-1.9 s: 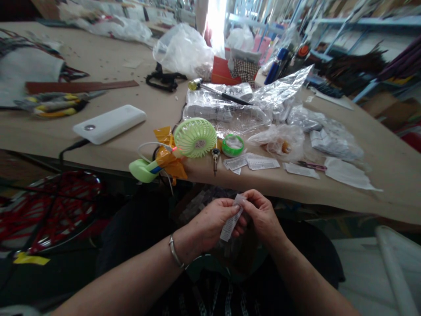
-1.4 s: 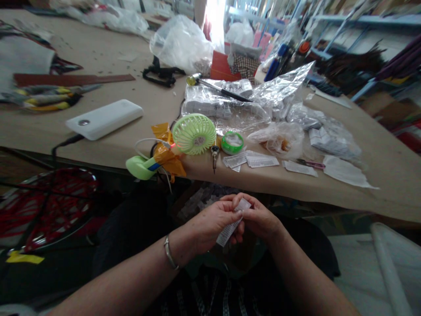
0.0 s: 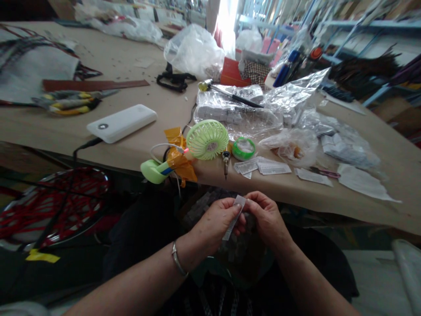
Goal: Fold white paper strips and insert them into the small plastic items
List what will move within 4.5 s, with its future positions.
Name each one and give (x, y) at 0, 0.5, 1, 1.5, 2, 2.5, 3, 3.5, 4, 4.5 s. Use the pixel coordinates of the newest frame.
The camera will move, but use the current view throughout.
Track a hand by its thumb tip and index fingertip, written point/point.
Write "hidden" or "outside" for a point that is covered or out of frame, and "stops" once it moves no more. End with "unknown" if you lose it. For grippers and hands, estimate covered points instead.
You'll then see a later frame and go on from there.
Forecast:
white printed label strips: (234, 218) (229, 194) (225, 189) (225, 188) (225, 185) hidden hidden hidden hidden hidden
white printed label strips: hidden hidden hidden hidden hidden hidden hidden (247, 170) (245, 200) (242, 216)
left hand: (246, 204)/(247, 213) (233, 199)/(236, 203) (223, 185)/(228, 190) (223, 183)/(226, 189) (222, 180)/(225, 188) (218, 198)/(223, 197) (216, 206)/(221, 207) (225, 209)/(230, 213) (247, 189)/(253, 194) (250, 202)/(251, 203)
right hand: (246, 201)/(246, 204) (232, 193)/(234, 197) (228, 186)/(228, 188) (229, 184)/(229, 186) (230, 181)/(229, 184) (249, 177)/(243, 173) (256, 156)/(255, 157) (251, 180)/(245, 178) (250, 211)/(243, 211) (272, 185)/(269, 175)

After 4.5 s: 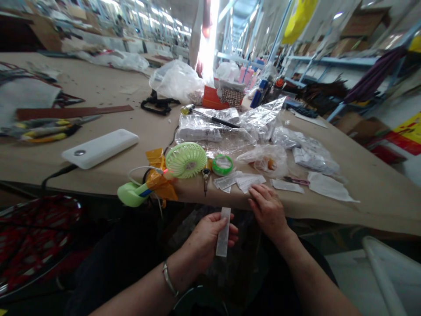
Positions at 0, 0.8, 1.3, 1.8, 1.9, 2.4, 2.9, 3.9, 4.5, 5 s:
white printed label strips: (224, 232) (223, 236) (223, 240) (225, 239) (225, 238) (226, 237) (219, 236) (220, 248) stops
left hand: (230, 217)/(232, 218) (231, 223)/(234, 225) (235, 225)/(235, 226) (231, 224)/(233, 226) (230, 223)/(232, 225) (231, 223)/(234, 224) (227, 223)/(227, 224) (232, 233)/(233, 241) (231, 232)/(230, 238) (228, 232)/(230, 238)
right hand: (251, 198)/(248, 189) (229, 247)/(224, 250) (239, 248)/(231, 239) (282, 203)/(281, 195) (284, 203)/(283, 200) (239, 247)/(235, 248) (226, 251)/(220, 253) (228, 227)/(230, 229) (227, 232)/(221, 218) (225, 233)/(222, 216)

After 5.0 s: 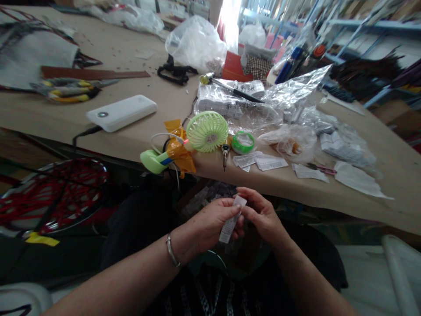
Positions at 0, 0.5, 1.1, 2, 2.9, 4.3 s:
white printed label strips: (232, 219) (232, 227) (225, 214) (222, 181) (223, 180) hidden
left hand: (245, 207)/(246, 214) (252, 219)/(248, 222) (238, 201)/(239, 208) (222, 183)/(226, 187) (221, 175)/(224, 181) (221, 195)/(226, 199)
right hand: (242, 208)/(239, 192) (239, 217)/(236, 210) (239, 201)/(239, 183) (226, 180)/(227, 183) (227, 175)/(226, 177) (247, 172)/(242, 171)

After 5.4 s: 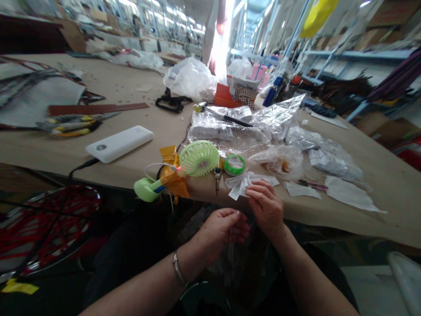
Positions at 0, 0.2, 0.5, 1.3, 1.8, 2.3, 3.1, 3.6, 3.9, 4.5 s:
white printed label strips: (242, 186) (243, 214) (240, 234) (240, 234) (240, 236) (236, 245) (231, 239) (229, 241) (233, 248) (232, 257)
left hand: (243, 213)/(247, 222) (239, 209)/(249, 215) (249, 220)/(250, 222) (248, 220)/(249, 220) (249, 226)/(247, 227) (245, 229)/(245, 230) (238, 228)/(239, 230) (235, 230)/(237, 232) (239, 230)/(244, 236) (245, 241)/(246, 250)
right hand: (250, 196)/(244, 195) (250, 224)/(243, 224) (256, 224)/(251, 209) (249, 243)/(241, 242) (244, 259)/(235, 259) (292, 208)/(291, 194) (238, 259)/(230, 264) (234, 265)/(224, 259) (245, 235)/(246, 228) (242, 237)/(237, 223)

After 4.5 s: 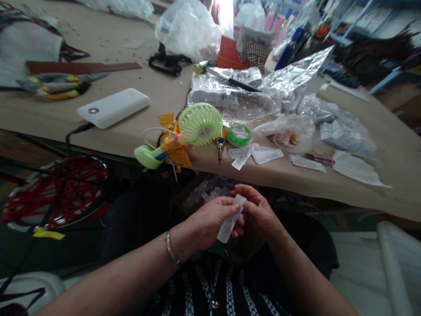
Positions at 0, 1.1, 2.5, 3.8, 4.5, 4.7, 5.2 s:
white printed label strips: (232, 219) (223, 215) (218, 173) hidden hidden hidden hidden
white printed label strips: hidden hidden hidden hidden (240, 155) (242, 154) (238, 187)
left hand: (245, 205)/(245, 213) (234, 200)/(235, 210) (215, 169)/(218, 175) (209, 188)/(213, 184) (218, 195)/(223, 198) (224, 194)/(228, 199) (246, 178)/(247, 180)
right hand: (242, 202)/(237, 191) (236, 203)/(234, 189) (222, 169)/(223, 172) (242, 140)/(239, 133) (241, 165)/(237, 162) (245, 166)/(239, 165) (252, 189)/(246, 179)

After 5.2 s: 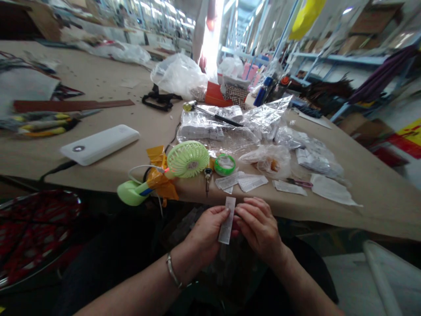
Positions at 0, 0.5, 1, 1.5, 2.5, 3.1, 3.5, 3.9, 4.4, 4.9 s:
white printed label strips: (227, 220) (229, 224) (233, 227) (238, 226) (236, 231) (230, 230) (232, 237) (230, 244) (231, 258) (227, 251)
left hand: (234, 210)/(235, 211) (235, 212)/(237, 214) (243, 217)/(242, 220) (247, 218)/(246, 219) (242, 218)/(244, 221) (239, 218)/(239, 221) (239, 221)/(244, 227) (242, 232)/(243, 238) (247, 248)/(246, 257) (240, 240)/(240, 247)
right hand: (241, 221)/(235, 211) (258, 199)/(253, 197) (237, 246)/(231, 247) (245, 244)/(240, 238) (248, 244)/(241, 243) (234, 246)/(227, 246) (243, 225)/(244, 218) (238, 225)/(238, 227) (241, 248)/(235, 240) (237, 236)/(232, 221)

